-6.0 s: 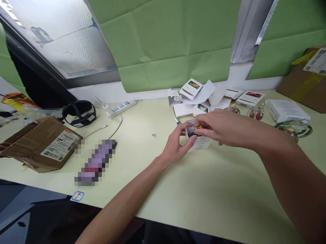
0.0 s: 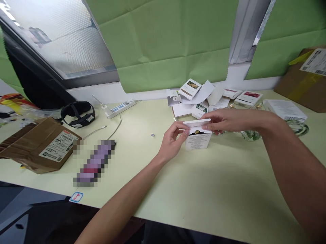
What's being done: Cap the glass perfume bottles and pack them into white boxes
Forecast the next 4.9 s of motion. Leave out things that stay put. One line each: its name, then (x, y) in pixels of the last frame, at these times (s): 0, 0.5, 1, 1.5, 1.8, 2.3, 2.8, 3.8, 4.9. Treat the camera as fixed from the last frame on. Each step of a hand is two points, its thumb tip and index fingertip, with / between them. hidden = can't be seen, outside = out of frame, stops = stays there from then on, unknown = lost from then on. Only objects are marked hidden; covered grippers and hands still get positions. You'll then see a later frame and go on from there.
left hand: (189, 131)/(189, 132) (187, 131)/(190, 126) (184, 131)/(193, 129) (192, 134)/(195, 131) (192, 135)/(196, 131) (190, 134)/(196, 131) (190, 134)/(194, 125) (191, 131)/(195, 127) (190, 133)/(194, 123)
right hand: (205, 131)/(204, 132) (202, 127)/(196, 129) (200, 130)/(194, 130) (200, 130)/(195, 131) (200, 131)/(195, 131) (201, 132)/(196, 131) (203, 136)/(195, 130) (204, 134)/(195, 127) (204, 134)/(194, 127)

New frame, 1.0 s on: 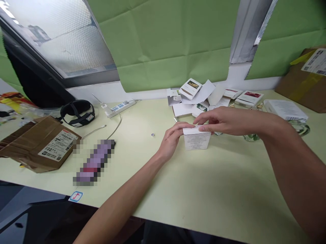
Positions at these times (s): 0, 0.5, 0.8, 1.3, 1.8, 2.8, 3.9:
left hand: (184, 130)/(194, 129) (193, 133)/(196, 130) stops
right hand: (201, 130)/(195, 130) (201, 130)/(196, 131) (201, 131)/(196, 130) (202, 132)/(197, 131) (204, 135)/(195, 130) stops

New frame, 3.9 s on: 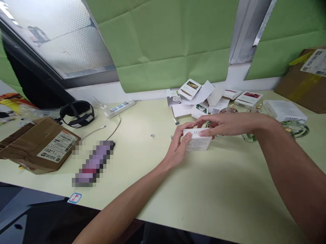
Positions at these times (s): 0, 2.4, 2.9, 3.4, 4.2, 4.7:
white perfume box with printed text: (197, 140) (154, 111) (150, 108) stops
white box with white flower picture: (201, 110) (201, 110) (201, 110) (195, 106) (196, 127) (212, 97)
left hand: (190, 134)/(193, 124) (150, 107)/(149, 103) (191, 114)/(188, 114) (186, 103)/(186, 106) (196, 91)/(195, 97) (199, 94)/(193, 68)
right hand: (203, 135)/(194, 128) (291, 75)/(274, 74) (290, 75)/(274, 73) (271, 82)/(260, 78) (218, 129)/(199, 104) (223, 104)/(223, 70)

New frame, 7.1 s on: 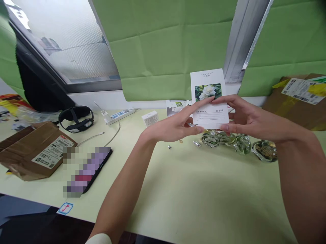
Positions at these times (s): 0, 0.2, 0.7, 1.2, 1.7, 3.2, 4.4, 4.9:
white box with white flower picture: (209, 99) (209, 98) (209, 100) (209, 99) (209, 99) (217, 160) (199, 132) (199, 135)
left hand: (210, 131)/(219, 99) (211, 131)/(220, 98) (207, 135)/(219, 101) (212, 132)/(218, 98) (212, 131)/(219, 99) (205, 123)/(209, 119) (197, 108)/(205, 108) (195, 112)/(203, 114)

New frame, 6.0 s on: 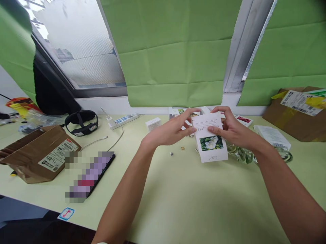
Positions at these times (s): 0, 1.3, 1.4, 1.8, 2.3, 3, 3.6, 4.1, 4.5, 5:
white box with white flower picture: (210, 138) (204, 138) (204, 138) (207, 136) (211, 137) (212, 174) (202, 175) (203, 169) (195, 167) (196, 162)
plain white cardboard insert: hidden hidden hidden hidden hidden (205, 124) (205, 124) (205, 124) (205, 122) (232, 92)
left hand: (198, 129)/(202, 114) (195, 121)/(199, 123) (195, 120)/(198, 122) (199, 121)/(202, 113) (209, 149)/(211, 116) (196, 150)/(203, 136) (203, 194)/(209, 163) (209, 173)/(207, 141) (195, 158)/(195, 142) (199, 156)/(191, 139)
right hand: (209, 130)/(210, 114) (204, 131)/(198, 118) (204, 129)/(199, 117) (209, 125)/(204, 115) (211, 122)/(207, 115) (199, 157)/(191, 145) (258, 114)/(254, 110) (221, 118)/(223, 118) (207, 121)/(209, 117) (258, 86)/(276, 68)

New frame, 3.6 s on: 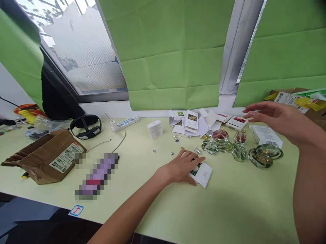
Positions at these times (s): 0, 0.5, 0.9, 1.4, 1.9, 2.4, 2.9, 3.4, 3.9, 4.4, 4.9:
white box with white flower picture: (200, 172) (200, 165) (194, 165) (195, 160) (190, 183) stops
plain white cardboard insert: (202, 125) (202, 125) (203, 124) (224, 96) (222, 122) (208, 136) (228, 129) (225, 139) (222, 140) (213, 145) (203, 127)
small silver cap: (172, 153) (172, 153) (172, 153) (172, 153) (172, 153) (172, 153) (158, 192) hidden hidden hidden hidden
left hand: (201, 190)/(207, 161) (205, 168)/(203, 141) (193, 156)/(193, 142) (197, 154)/(190, 140) (188, 140)/(186, 127) (198, 134)/(199, 128) (162, 201)/(166, 192) (177, 150)/(177, 149) (198, 139)/(198, 123) (197, 129)/(195, 134) (186, 118)/(185, 122)
right hand: (247, 115)/(245, 111) (216, 119)/(219, 119) (204, 122)/(206, 118) (247, 90)/(261, 75) (240, 106)/(244, 97) (219, 113)/(220, 109) (241, 105)/(243, 96) (226, 113)/(225, 109) (217, 114)/(215, 113) (211, 116)/(207, 118) (225, 128)/(216, 122)

